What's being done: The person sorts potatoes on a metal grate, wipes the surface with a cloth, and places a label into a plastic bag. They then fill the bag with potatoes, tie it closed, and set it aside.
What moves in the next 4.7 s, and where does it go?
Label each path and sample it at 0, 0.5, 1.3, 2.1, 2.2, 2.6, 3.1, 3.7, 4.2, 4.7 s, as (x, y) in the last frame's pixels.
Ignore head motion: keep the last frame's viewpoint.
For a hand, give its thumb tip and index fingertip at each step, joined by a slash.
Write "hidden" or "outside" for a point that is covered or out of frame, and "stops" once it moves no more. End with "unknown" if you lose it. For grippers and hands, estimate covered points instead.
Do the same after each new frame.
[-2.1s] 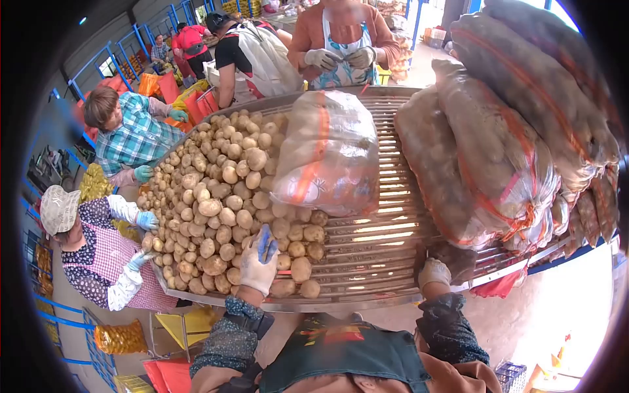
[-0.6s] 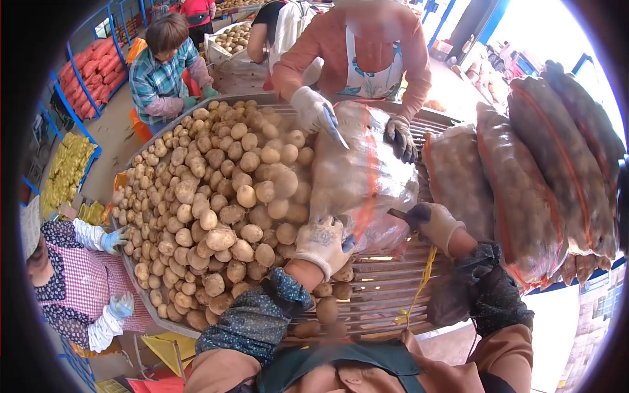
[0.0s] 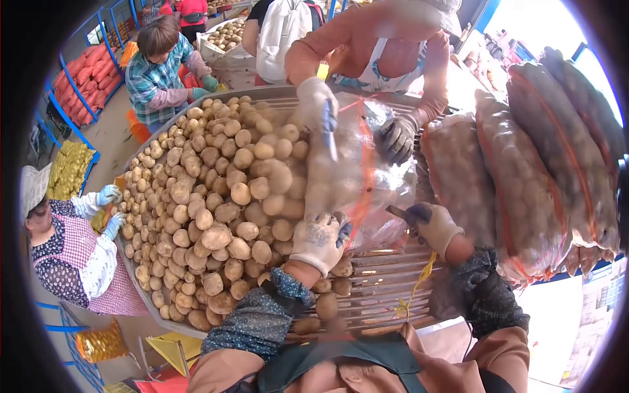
translucent potato sack with orange stripe: (362, 172) (354, 173) (365, 177) (369, 177) (369, 175) (370, 174) (369, 176) (376, 184) (377, 183) (374, 188)
small knife with yellow cord: (400, 213) (397, 220) (393, 246) (393, 249) (394, 248) (395, 250) (393, 251) (401, 261) (400, 262) (405, 266)
left hand: (344, 234)/(335, 227) (339, 244)/(318, 224) (363, 224)/(336, 193) (369, 222)/(349, 197) (370, 223)/(350, 199) (368, 229)/(349, 207) (363, 238)/(344, 218) (365, 237)/(346, 214) (364, 235)/(345, 213) (369, 230)/(348, 212)
right hand: (412, 216)/(408, 214) (403, 225)/(403, 221) (400, 252)/(399, 249) (402, 256)/(401, 253) (402, 256)/(401, 252) (403, 257)/(400, 253) (402, 265)/(392, 248) (405, 265)/(403, 266) stops

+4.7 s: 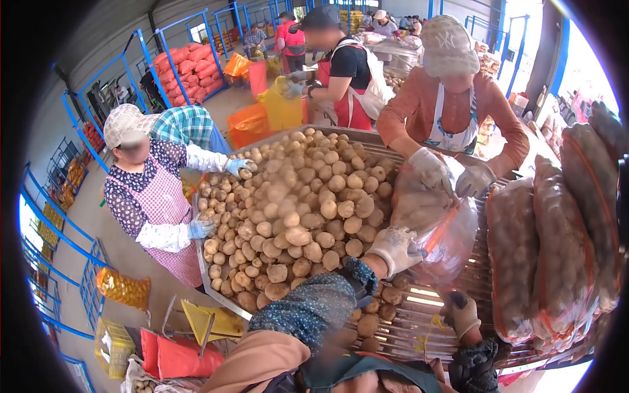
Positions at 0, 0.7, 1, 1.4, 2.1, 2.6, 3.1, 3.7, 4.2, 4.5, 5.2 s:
translucent potato sack with orange stripe: (434, 222) (434, 219) (424, 224) (424, 223) (422, 218) (422, 217) (426, 217) (433, 214) (438, 218) (444, 218) (444, 220)
small knife with yellow cord: (445, 296) (440, 298) hidden hidden hidden hidden hidden (423, 307) (429, 307) (441, 318) (487, 281)
left hand: (424, 254)/(411, 239) (420, 258)/(409, 245) (417, 258)/(406, 246) (419, 255)/(408, 243) (424, 253)/(413, 242) (416, 260)/(406, 247) (418, 259)/(407, 244) (422, 257)/(412, 238) (422, 256)/(410, 241) (424, 250)/(413, 238) (429, 213)/(426, 210)
right hand: (444, 295)/(443, 298) (442, 300)/(441, 299) (436, 298)/(437, 301) (435, 298)/(435, 300) (431, 306)/(429, 303) (422, 304)/(420, 302) (423, 311)/(428, 302) (426, 309)/(425, 312) (432, 312)/(431, 313) (443, 324)/(441, 322) (484, 284)/(483, 281)

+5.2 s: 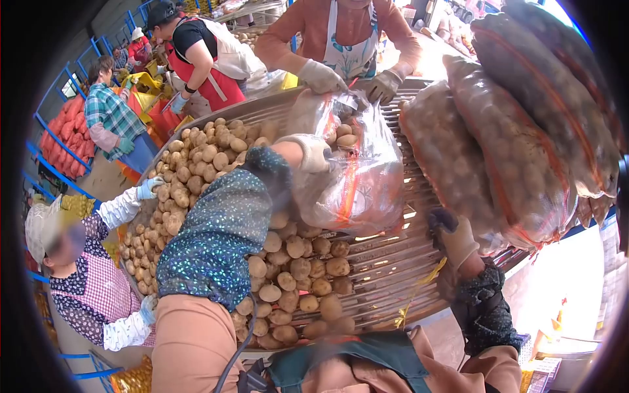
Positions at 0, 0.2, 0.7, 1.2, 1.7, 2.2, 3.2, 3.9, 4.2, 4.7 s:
translucent potato sack with orange stripe: (349, 165) (347, 164) (345, 167) (344, 165) (339, 166) (337, 168) (343, 169) (344, 166) (348, 168) (338, 174)
small knife with yellow cord: (433, 214) (386, 169) (363, 160) (361, 173) (357, 176) (381, 232) hidden hidden hidden hidden
left hand: (327, 166)/(323, 162) (318, 165)/(323, 162) (297, 169)/(302, 167) (295, 181)/(299, 177) (286, 191)/(290, 190) (266, 215)/(269, 206) (312, 252)/(304, 224) (301, 237)/(301, 221) (309, 225)/(308, 205) (321, 227)/(315, 203)
right hand: (431, 220)/(428, 215) (395, 176)/(393, 172) (371, 168)/(364, 164) (375, 187)/(368, 177) (369, 191)/(360, 180) (388, 246)/(381, 235) (446, 264)/(447, 252) (384, 193)/(378, 187) (399, 195)/(398, 191) (342, 118)/(336, 101)

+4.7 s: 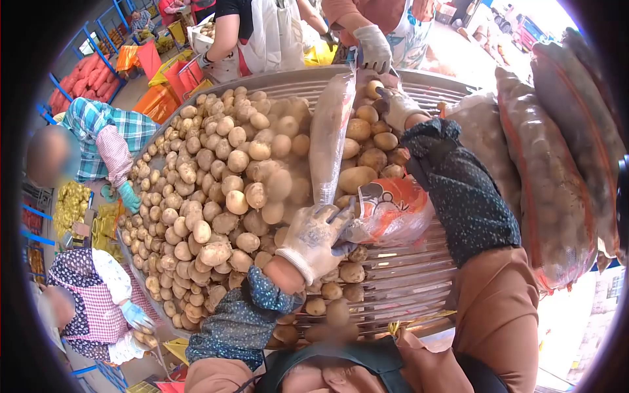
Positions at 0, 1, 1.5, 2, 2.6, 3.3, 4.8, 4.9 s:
translucent potato sack with orange stripe: (369, 172) (367, 157) (367, 157) (367, 157) (368, 147) (373, 153) (360, 148) (358, 148)
white paper label with pink edge: hidden (411, 75) (451, 146) (466, 187) (457, 181) (454, 191) (448, 256) (435, 277)
single brown potato: (374, 89) (278, 306) hidden hidden hidden hidden hidden hidden
left hand: (353, 243)/(349, 216) (263, 289)/(289, 279) outside/(233, 391) (216, 365)/(215, 358) (388, 234)/(379, 184) (382, 244)/(390, 208) (372, 244)/(367, 240) (371, 247)/(366, 242)
right hand: (383, 111)/(378, 91) (360, 242)/(363, 187) (395, 166)/(388, 150) (402, 227)/(402, 215) (404, 198)/(406, 173) (426, 231)/(427, 219) (443, 277)/(435, 282) (442, 286)/(436, 288)

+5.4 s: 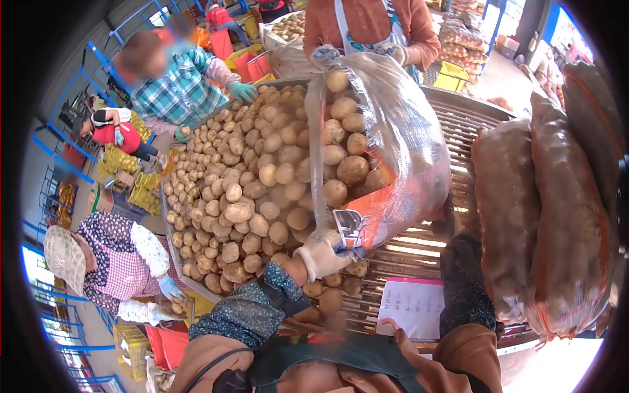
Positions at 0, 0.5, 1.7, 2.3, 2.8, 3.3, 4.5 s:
translucent potato sack with orange stripe: (381, 152) (374, 144) (267, 142) (350, 185) (398, 191) (334, 109) (352, 50)
left hand: (358, 255)/(360, 242) (294, 239)/(298, 233) (192, 205)/(195, 197) (216, 224)/(218, 208) (259, 237)/(267, 233) (257, 201)/(268, 198) (266, 135)/(277, 133)
right hand: (444, 199)/(438, 203) (441, 190)/(428, 207) (201, 129)/(206, 139) (310, 275)/(319, 253) (319, 295)/(373, 238) (210, 98)/(226, 82) outside

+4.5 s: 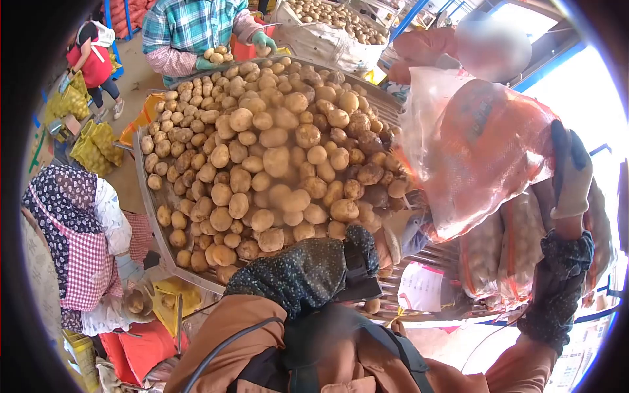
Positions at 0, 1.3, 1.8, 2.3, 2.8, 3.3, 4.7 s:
translucent potato sack with orange stripe: (472, 147) (401, 158) (453, 223) (458, 228) (471, 227) (481, 228) (486, 253)
left hand: (422, 213)/(431, 215) (368, 243)/(374, 230) (398, 250)/(407, 238) (424, 282)/(427, 269) (444, 305)/(450, 294) (460, 312)/(462, 297) (420, 271)/(424, 255)
right hand: (556, 131)/(551, 131) (423, 185)/(423, 189) (490, 222)/(490, 220) (454, 275)/(459, 266) (472, 267)/(475, 260) (462, 252)/(466, 240) (553, 234)/(553, 225)

